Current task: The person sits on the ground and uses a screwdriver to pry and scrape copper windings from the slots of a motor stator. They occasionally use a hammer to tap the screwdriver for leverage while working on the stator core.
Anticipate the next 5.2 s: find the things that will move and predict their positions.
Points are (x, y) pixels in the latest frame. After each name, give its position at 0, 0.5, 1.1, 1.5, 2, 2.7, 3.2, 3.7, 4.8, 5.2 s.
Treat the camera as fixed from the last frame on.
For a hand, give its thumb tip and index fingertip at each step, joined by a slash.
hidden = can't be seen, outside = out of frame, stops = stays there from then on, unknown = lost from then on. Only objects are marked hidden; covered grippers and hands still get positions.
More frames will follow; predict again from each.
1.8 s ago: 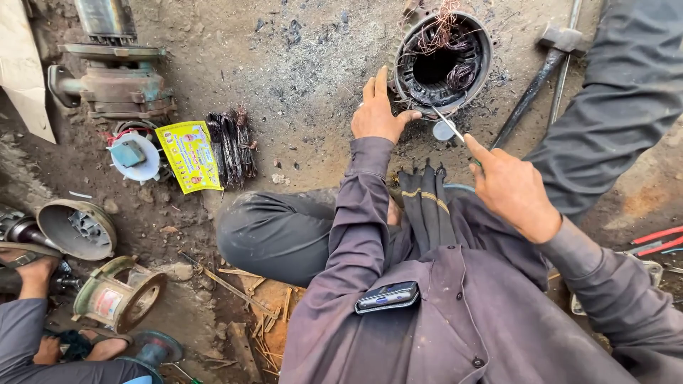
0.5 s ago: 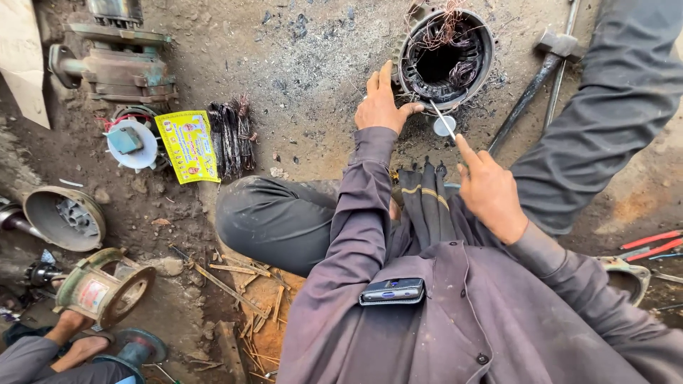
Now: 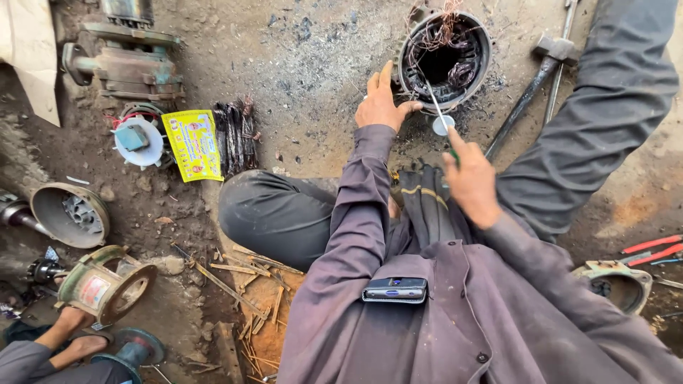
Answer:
green-handled screwdriver: (444, 125) (454, 138) (440, 137) (447, 123) (442, 128) (451, 68) (539, 104) (493, 125) (493, 124) (488, 130)
left hand: (421, 107)/(385, 60) (423, 106)/(385, 60) (422, 106)/(385, 59) (423, 106)/(385, 60) (423, 109)/(386, 63) (436, 100)/(395, 63) (439, 108)/(397, 76) stops
right hand: (445, 157)/(450, 128) (458, 162)/(459, 132) (440, 164)/(446, 133) (452, 140)/(458, 126) (443, 142)/(449, 127) (475, 7)/(455, 40) (677, 95)/(608, 112) (582, 118)/(543, 135) (505, 135)/(500, 116) (490, 143)/(497, 129)

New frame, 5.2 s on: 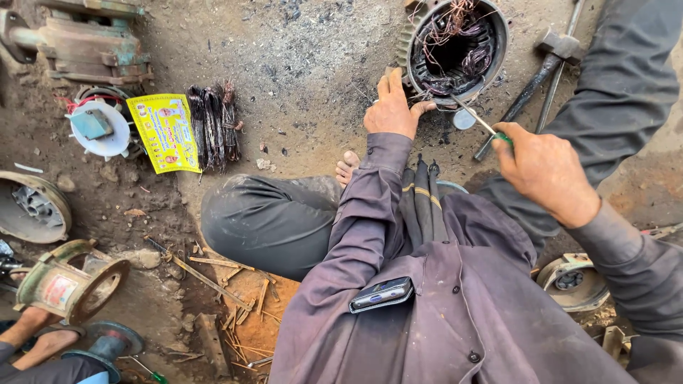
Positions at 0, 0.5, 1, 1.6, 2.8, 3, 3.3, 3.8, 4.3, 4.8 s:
green-handled screwdriver: (491, 130) (477, 139) (484, 147) (489, 142) (464, 130) (459, 132) (452, 140) (484, 116) (495, 133) (487, 119)
motor stator with copper windings: (456, 51) (454, 53) (463, 44) (467, 45) (466, 47) (463, 47) (459, 52) (460, 41) (464, 45) (462, 79)
left hand: (434, 105)/(393, 69) (426, 101)/(391, 62) (437, 94)/(402, 54) (441, 97)/(405, 59) (440, 98)/(404, 62) (437, 99)/(404, 64) (433, 100)/(398, 64) (439, 90)/(401, 60) (447, 93)/(403, 57) (454, 88)/(413, 64)
right hand: (493, 144)/(500, 128) (480, 159)/(486, 146) (487, 176)/(492, 151) (498, 169)/(494, 143) (452, 146)/(452, 137) (446, 152)/(450, 136) (444, 158)/(452, 140) (484, 138)/(487, 118) (506, 155)/(508, 138) (494, 133)/(501, 125)

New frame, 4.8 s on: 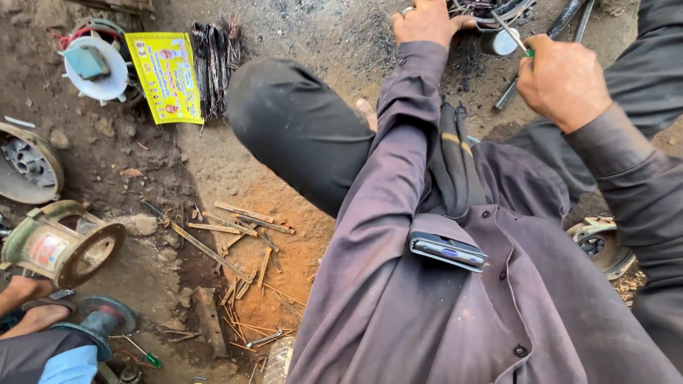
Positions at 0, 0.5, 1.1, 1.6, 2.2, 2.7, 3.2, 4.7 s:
green-handled screwdriver: (520, 45) (508, 51) (505, 57) (496, 62) (517, 55) (550, 20) outside (515, 36)
motor stator with copper windings: (491, 5) outside outside outside outside outside outside outside
left hand: (482, 16)/outside (477, 21)/outside (465, 42)/(426, 8) (465, 46)/(424, 9) (464, 46)/(422, 9) (477, 30)/outside (472, 32)/outside (476, 25)/outside
right hand: (527, 59)/(534, 52) (502, 71)/(513, 53) (516, 91)/(517, 58) (489, 83)/(502, 58) (519, 81)/(528, 57) (568, 8)/(563, 19) outside (533, 41)/(532, 58)

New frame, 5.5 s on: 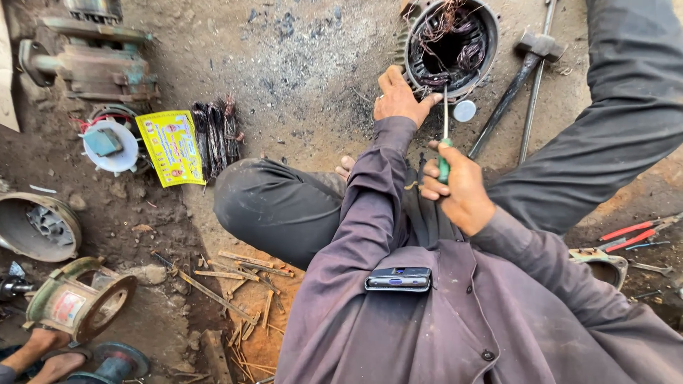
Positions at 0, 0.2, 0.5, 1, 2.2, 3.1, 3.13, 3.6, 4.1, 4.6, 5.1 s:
green-handled screwdriver: (445, 137) (455, 130) (447, 130) (442, 128) (418, 133) (437, 135) (439, 137) (492, 129) (462, 134) (443, 131) (522, 113)
left hand: (439, 97)/(397, 75) (441, 95)/(399, 76) (441, 96)/(402, 77) (416, 100)/(402, 64) (401, 102)/(409, 89) (404, 108)/(404, 95) (405, 108)/(404, 95) (425, 98)/(412, 82) (426, 90)/(421, 78) (438, 101)/(444, 79) (403, 70)/(384, 50)
right hand: (443, 146)/(430, 147) (458, 140)/(445, 140) (439, 139)/(438, 141) (423, 147)/(430, 134) (395, 156)/(410, 137) (418, 158)/(423, 147) (424, 160)/(428, 149) (505, 149)/(503, 129) (469, 151)/(461, 143) (435, 151)/(439, 138) (534, 141)/(540, 121)

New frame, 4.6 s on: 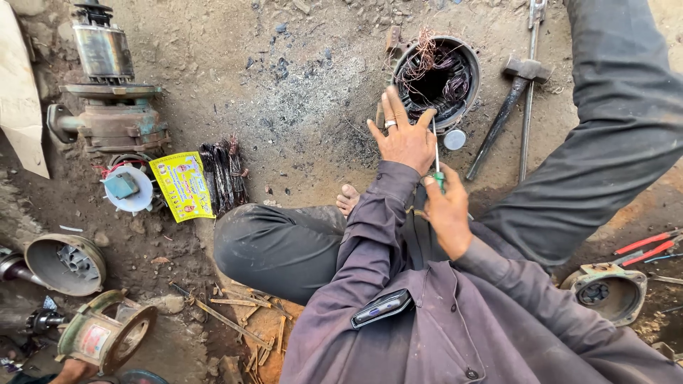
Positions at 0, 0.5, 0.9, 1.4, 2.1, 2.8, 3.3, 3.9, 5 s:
green-handled screwdriver: (437, 160) (510, 142) (525, 91) (497, 81) (469, 61) hidden hidden (500, 146) hidden
motor stator with copper windings: (434, 83) (435, 84) (438, 88) (441, 90) (443, 91) (440, 93) (439, 103) (432, 68) hidden
left hand: (429, 132)/(433, 111) (394, 106)/(374, 88) (398, 103)/(382, 89) (400, 103)/(385, 91) (402, 104)/(387, 90) (400, 99)/(384, 86) (405, 101)/(391, 94) (403, 85)/(389, 89) unknown
right hand: (429, 181)/(434, 166) (524, 169)/(529, 148) (530, 100)/(520, 89) (506, 83)/(496, 80) (469, 69)/(474, 69) (442, 83)/(445, 73) (368, 87)/(374, 82) (510, 164)/(506, 157) unknown

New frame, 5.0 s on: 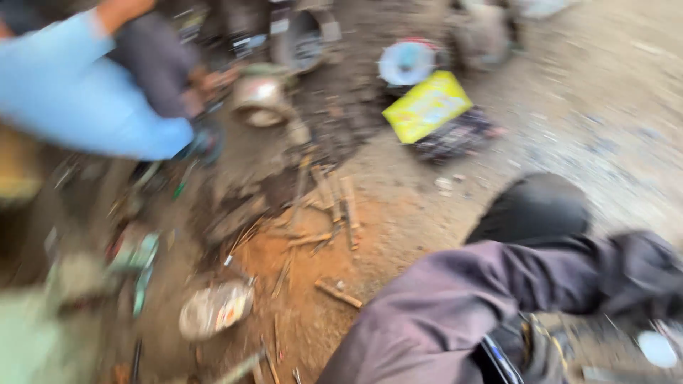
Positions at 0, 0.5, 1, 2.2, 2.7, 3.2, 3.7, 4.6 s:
green-handled screwdriver: hidden outside (664, 381) (626, 350) (658, 359) (650, 370) outside outside

